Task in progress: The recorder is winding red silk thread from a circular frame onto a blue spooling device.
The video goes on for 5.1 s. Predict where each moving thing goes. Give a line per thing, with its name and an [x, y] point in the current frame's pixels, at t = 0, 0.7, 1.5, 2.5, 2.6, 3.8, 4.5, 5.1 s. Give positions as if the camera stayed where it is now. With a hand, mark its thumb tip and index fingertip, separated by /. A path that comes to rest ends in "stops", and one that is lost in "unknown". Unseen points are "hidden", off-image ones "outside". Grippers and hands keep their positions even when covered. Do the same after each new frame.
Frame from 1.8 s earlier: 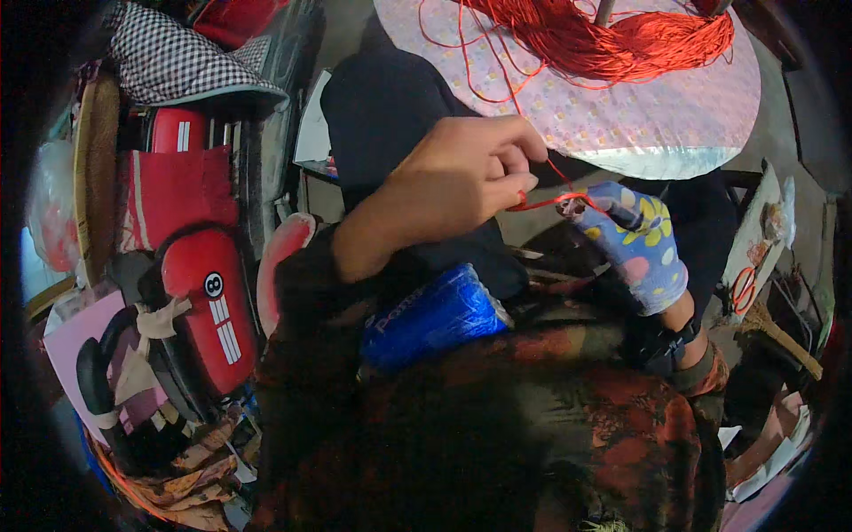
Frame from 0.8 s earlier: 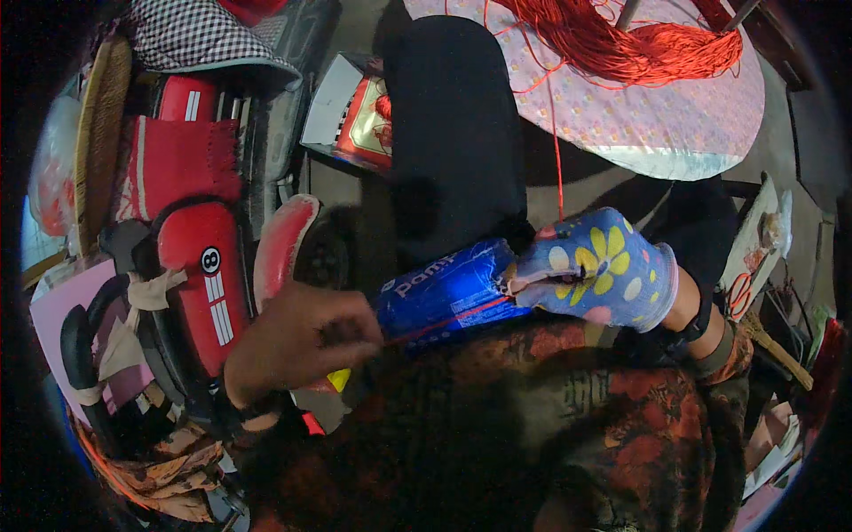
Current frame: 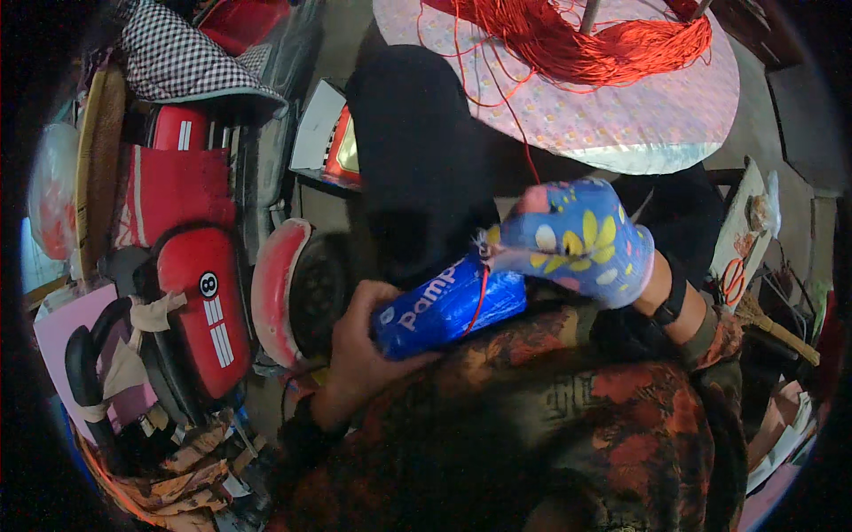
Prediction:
blue plastic packet spool: [446, 306] [428, 167] [433, 128] [500, 222] [519, 263] [548, 244] [544, 116] [540, 164]
red silk thread strand: [481, 295] [499, 251] [540, 245] [530, 222] [541, 252] [636, 166] [571, 209] [679, 195]
round pink frame with red thread skein: [566, 43] [566, 43] [566, 43] [635, 11] [629, 10] [643, 21] [649, 11] [672, 19]
left hand: [436, 348]/[402, 295] [423, 214]/[394, 173] [429, 194]/[380, 131] [478, 249]/[456, 182] [487, 280]/[477, 212] [545, 247]/[534, 204] [527, 155]/[505, 122] [532, 208]/[501, 140]
right hand: [528, 268]/[502, 247] [557, 309]/[536, 285] [613, 309]/[598, 294] [585, 269]/[577, 252] [585, 251]/[579, 234] [602, 244]/[597, 234] [599, 254]/[600, 244] [634, 280]/[626, 267]

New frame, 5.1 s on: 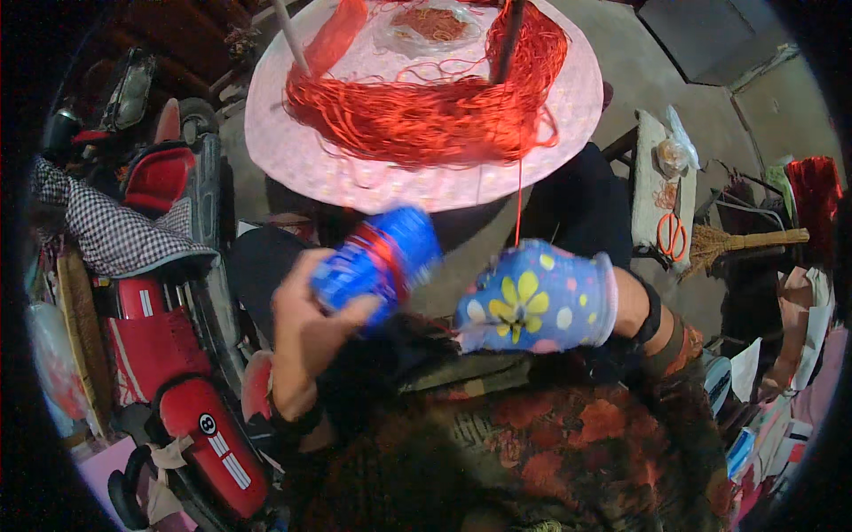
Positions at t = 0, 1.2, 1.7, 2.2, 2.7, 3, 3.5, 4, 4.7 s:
blue plastic packet spool: [378, 266] [364, 283] [375, 265] [369, 274] [432, 366] [330, 248] [396, 267] [393, 270] [443, 333]
red silk thread strand: [518, 226] [522, 220] [514, 227] [500, 239] [463, 243] [417, 320] [447, 321] [445, 317] [453, 339]
round pink frame with red thread skein: [423, 72] [429, 85] [428, 82] [426, 77] [423, 79] [422, 76] [424, 82] [427, 85] [427, 94]
left hand: [380, 307]/[351, 255] [325, 299]/[338, 261] [338, 313]/[354, 261] [303, 308]/[332, 276] [370, 370]/[403, 307] [308, 291]/[305, 254] [386, 311]/[369, 260] [385, 311]/[369, 269] [423, 355]/[416, 304]
right hand: [489, 329]/[484, 318] [478, 289]/[466, 290] [477, 305]/[464, 301] [477, 315]/[466, 316] [472, 307]/[464, 302] [486, 344]/[464, 343] [483, 351]/[475, 346] [478, 348]/[473, 336] [472, 311]/[471, 297]

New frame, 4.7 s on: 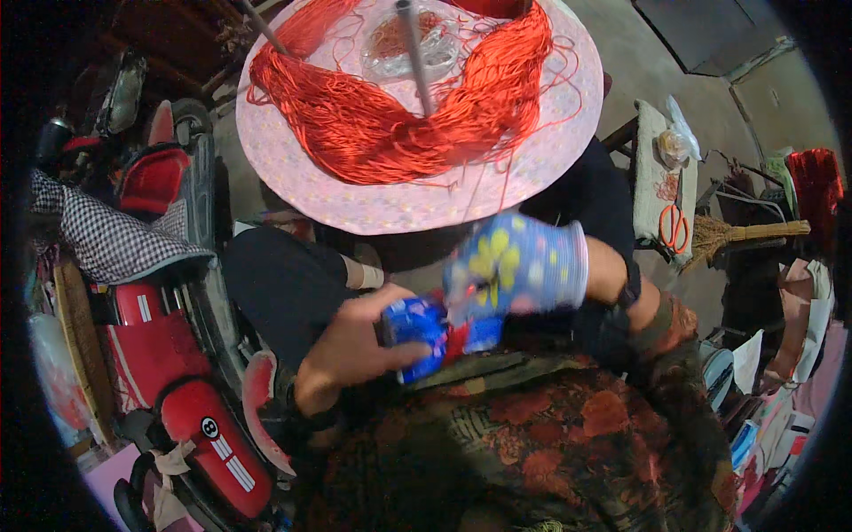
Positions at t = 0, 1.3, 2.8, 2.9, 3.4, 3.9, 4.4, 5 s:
blue plastic packet spool: [442, 332] [361, 250] [364, 259] [374, 240] [359, 249] [341, 241] [360, 245] [369, 236]
red silk thread strand: [453, 339] [515, 210] [507, 213] [430, 295] [426, 288] [422, 261] [429, 261] [428, 276]
round pink frame with red thread skein: [419, 88] [425, 72] [418, 71] [420, 72] [416, 84] [426, 84] [423, 78] [422, 72]
left hand: [422, 356]/[414, 303] [347, 327]/[339, 269] [336, 325]/[328, 266] [349, 282]/[334, 237] [333, 299]/[320, 252] [312, 293]/[322, 245] [338, 313]/[343, 266] [326, 277]/[336, 234]
right hand: [471, 311]/[469, 296] [474, 279]/[470, 279] [462, 276]/[460, 280] [469, 322]/[471, 312] [470, 316]/[467, 307] [476, 292]/[464, 287] [465, 289]/[458, 280] [469, 305]/[458, 294]

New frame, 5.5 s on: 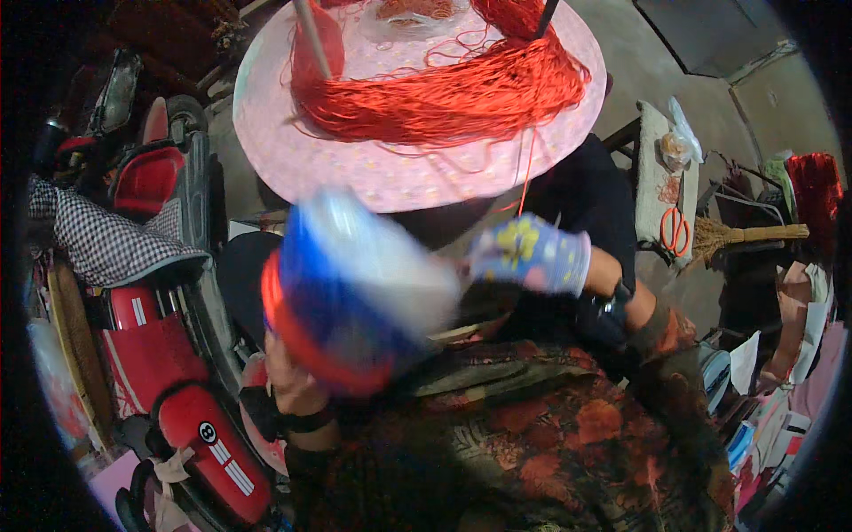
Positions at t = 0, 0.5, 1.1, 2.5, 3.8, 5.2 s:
blue plastic packet spool: [357, 290] [383, 266] [358, 255] [429, 357] [391, 291] [369, 325]
red silk thread strand: [522, 202] [495, 218] [433, 282] [446, 285] [406, 292] [439, 234]
round pink frame with red thread skein: [419, 69] [422, 70] [419, 87] [415, 73] [408, 77] [415, 85]
left hand: [310, 349]/[310, 287] [339, 326]/[340, 279] [318, 338]/[308, 262] [372, 367]/[383, 305] [382, 339]/[355, 280] [298, 356]/[323, 283]
right hand: [485, 282]/[473, 273] [466, 285]/[459, 283] [473, 306]/[464, 301] [465, 264]/[457, 257] [517, 365]/[479, 347] [493, 226]/[484, 230]

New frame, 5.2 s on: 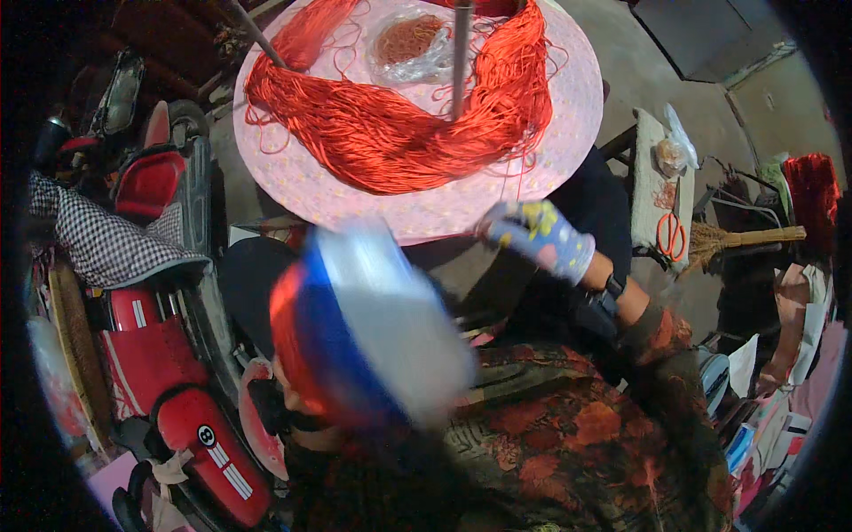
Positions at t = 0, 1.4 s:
blue plastic packet spool: [370, 326] [375, 258]
red silk thread strand: [439, 239] [514, 248]
left hand: [301, 354]/[326, 285] [327, 293]/[345, 253]
right hand: [492, 232]/[483, 236] [483, 322]/[475, 312]

